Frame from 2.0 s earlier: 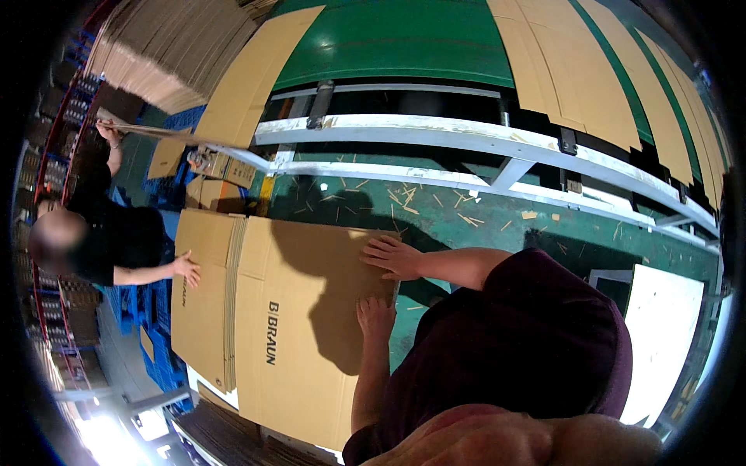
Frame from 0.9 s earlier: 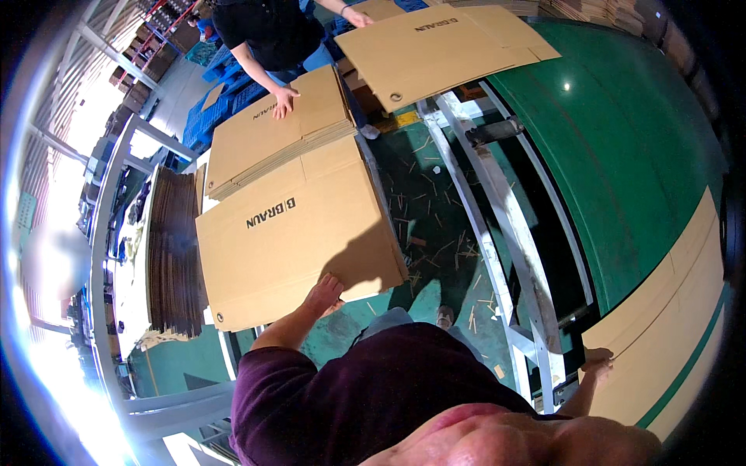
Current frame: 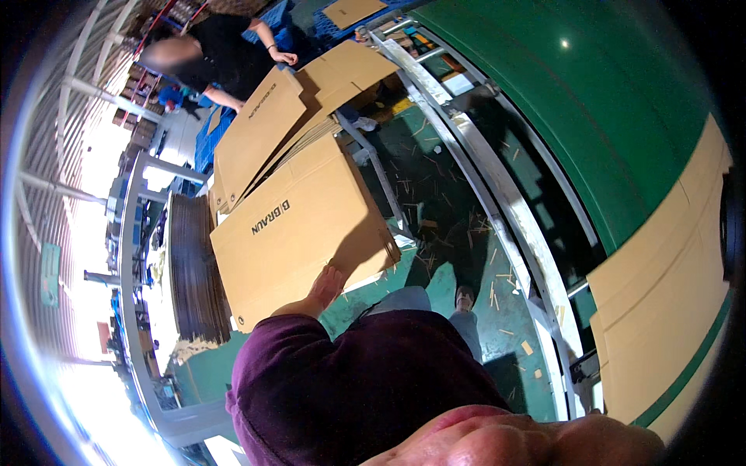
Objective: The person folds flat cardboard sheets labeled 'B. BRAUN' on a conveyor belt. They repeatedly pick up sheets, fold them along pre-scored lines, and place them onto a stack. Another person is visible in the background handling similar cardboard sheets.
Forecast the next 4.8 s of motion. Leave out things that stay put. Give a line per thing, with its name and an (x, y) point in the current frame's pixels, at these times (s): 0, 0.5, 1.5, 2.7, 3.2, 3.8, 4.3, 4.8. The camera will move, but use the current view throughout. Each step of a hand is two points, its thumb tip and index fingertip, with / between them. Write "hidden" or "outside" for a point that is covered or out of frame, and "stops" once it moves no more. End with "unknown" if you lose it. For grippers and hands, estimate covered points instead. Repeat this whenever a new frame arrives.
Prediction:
B. BRAUN cardboard sheet: (655, 268) (655, 268) (555, 92) (484, 58) (420, 165) (368, 215) (340, 239) (352, 234)
left hand: (342, 295)/(339, 281) (344, 289)/(340, 275) (344, 290)/(339, 277) (357, 295)/(351, 282) (364, 287)/(359, 272) (358, 282)/(358, 270) (352, 309)/(352, 298) (351, 297)/(346, 275)
right hand: (609, 404)/(616, 403) (612, 380)/(626, 370) (588, 221)/(588, 200) (485, 92)/(486, 91) (380, 241)/(382, 226) (341, 300)/(352, 280) (319, 300)/(319, 298) (360, 315)/(368, 313)

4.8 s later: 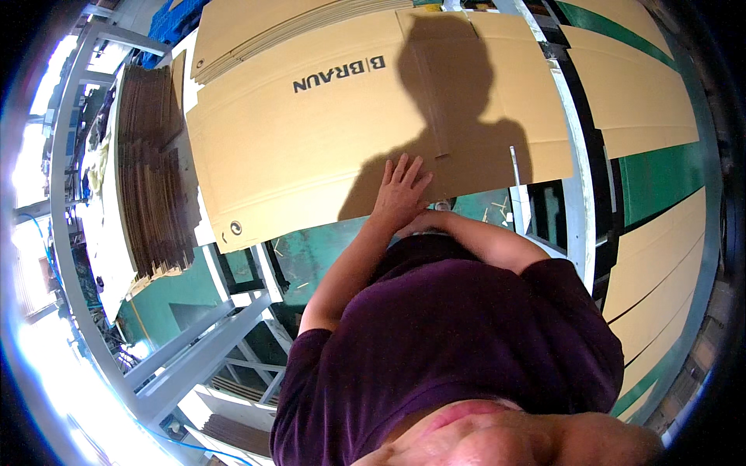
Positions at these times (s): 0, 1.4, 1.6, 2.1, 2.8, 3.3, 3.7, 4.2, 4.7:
B. BRAUN cardboard sheet: (379, 122) (368, 117) (381, 111) (340, 125) (331, 117) (344, 132) (352, 132) (360, 122) (375, 120)
left hand: (422, 204)/(426, 175) (438, 195)/(431, 164) (439, 188)/(432, 151) (410, 35)/(409, 29) (390, 17)/(387, 7) (451, 183)/(453, 176) (445, 199)/(442, 200) (438, 202)/(441, 194) (434, 193)/(435, 187)
right hand: (403, 225)/(405, 222) (475, 176)/(470, 158) (460, 145)/(467, 119) (462, 142)/(468, 122) (459, 141)/(464, 118) (454, 137)/(460, 115) (457, 137)/(460, 114) (454, 144)/(458, 120) (557, 140)/(560, 140)

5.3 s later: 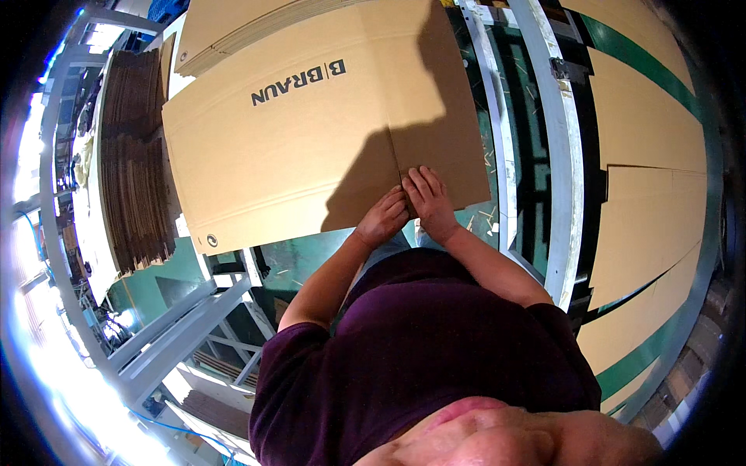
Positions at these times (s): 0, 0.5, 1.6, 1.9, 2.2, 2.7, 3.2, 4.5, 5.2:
B. BRAUN cardboard sheet: (332, 134) (334, 133) (334, 120) (316, 120) (325, 122) (322, 128) (326, 126) (326, 130) (311, 143)
left hand: (406, 219)/(408, 211) (405, 214)/(400, 192) (390, 142)/(382, 84) (388, 145)/(378, 84) (397, 145)/(388, 87) (394, 142)/(384, 84) (403, 193)/(403, 149) (410, 217)/(406, 192) (415, 214)/(413, 212)
right hand: (416, 200)/(408, 179) (412, 199)/(402, 177) (465, 88)/(468, 95) (421, 68)/(438, 81) (474, 98)/(476, 98) (456, 102)/(474, 108) (467, 119)/(473, 127) (429, 232)/(424, 222) (432, 160)/(441, 137)

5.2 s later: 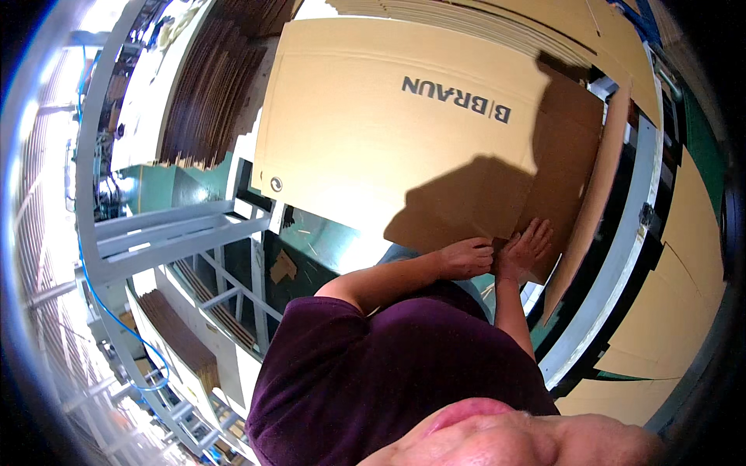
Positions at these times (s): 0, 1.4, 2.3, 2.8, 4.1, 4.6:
B. BRAUN cardboard sheet: (425, 151) (443, 140) (441, 138) (437, 140) (431, 152) (430, 148)
left hand: (481, 270)/(480, 267) (474, 259)/(480, 251) (471, 261)/(477, 252) (471, 260)/(484, 246) (472, 266)/(482, 258) (521, 133)/(524, 106)
right hand: (518, 231)/(536, 217) (504, 262)/(507, 244) (496, 259)/(498, 239) (490, 255)/(498, 230) (583, 144)/(577, 153) (569, 136)/(580, 142)

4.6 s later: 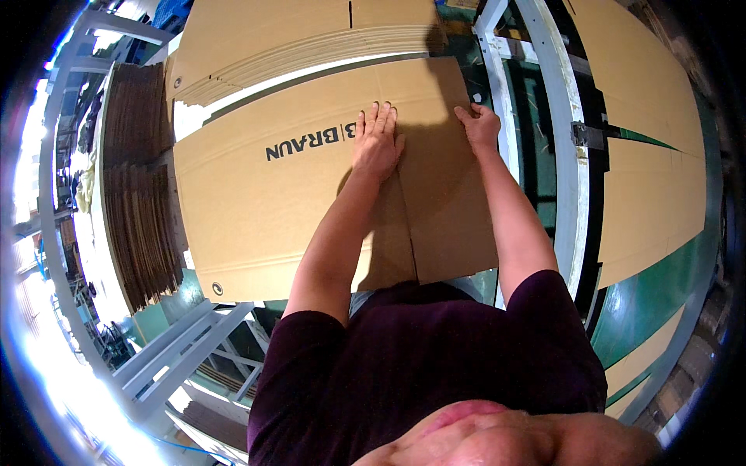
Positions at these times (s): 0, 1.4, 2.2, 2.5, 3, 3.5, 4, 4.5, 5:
B. BRAUN cardboard sheet: (338, 186) (337, 182) (331, 164) (331, 164) (331, 164) (331, 164) (331, 164) (331, 164) hidden
B. BRAUN cardboard sheet: (653, 204) (653, 204) (653, 204) (650, 211) (676, 252) (622, 200) (439, 202) (334, 228) (381, 214)
left hand: (402, 137)/(393, 110) (417, 277)/(419, 251) (391, 263)/(395, 245) (386, 262)/(394, 244) (402, 267)/(405, 246) (405, 265)/(406, 245) (425, 267)/(428, 248) (420, 290)/(423, 278) (404, 298)/(403, 282)
right hand: (455, 108)/(472, 105) (457, 160)/(472, 155) (589, 296)/(607, 289) (604, 266)/(612, 257) (686, 360)/(682, 360) (601, 254)/(599, 247) (485, 300)/(488, 272) (347, 285)/(338, 283) (398, 287)/(390, 281)

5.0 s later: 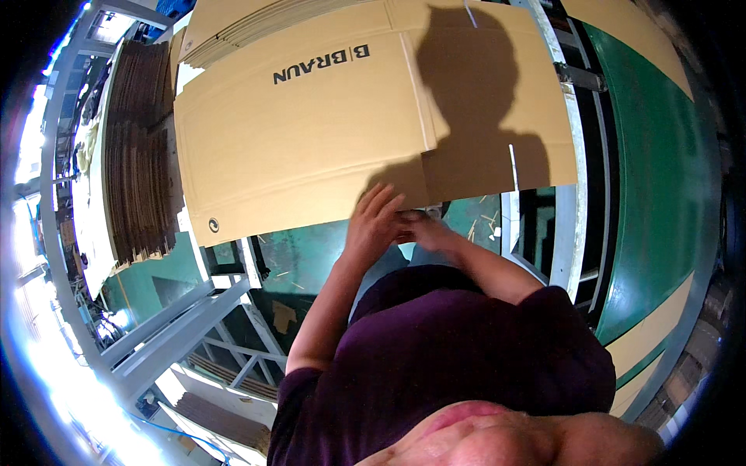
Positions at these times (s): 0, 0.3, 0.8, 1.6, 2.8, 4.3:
B. BRAUN cardboard sheet: (373, 116) (381, 117) (351, 118) (348, 107) (331, 76) (340, 113)
left hand: (401, 221)/(399, 202) (417, 205)/(419, 185) (424, 194)/(423, 178) (428, 208)/(430, 180) (434, 214)/(447, 194) (395, 211)/(396, 176)
right hand: (395, 220)/(386, 219) (560, 178)/(555, 173) (437, 184)/(434, 174) (480, 62)/(481, 64) (457, 67)/(476, 69) (436, 88)/(470, 76)

